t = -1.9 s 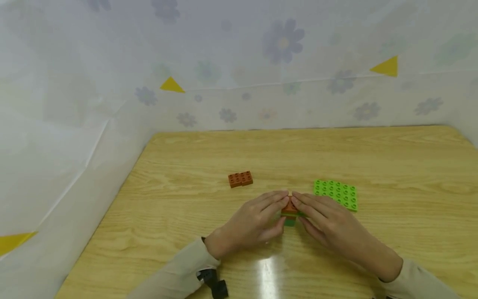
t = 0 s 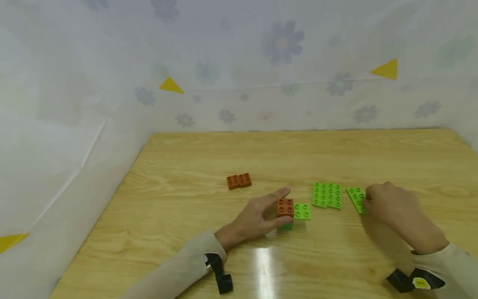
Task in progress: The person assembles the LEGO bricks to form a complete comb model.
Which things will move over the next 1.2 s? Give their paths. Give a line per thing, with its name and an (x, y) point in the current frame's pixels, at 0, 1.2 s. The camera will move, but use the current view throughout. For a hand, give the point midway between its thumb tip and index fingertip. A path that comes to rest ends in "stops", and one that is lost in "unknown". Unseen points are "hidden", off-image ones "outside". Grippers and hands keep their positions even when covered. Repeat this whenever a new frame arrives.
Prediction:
right hand: (367, 204) (366, 195)

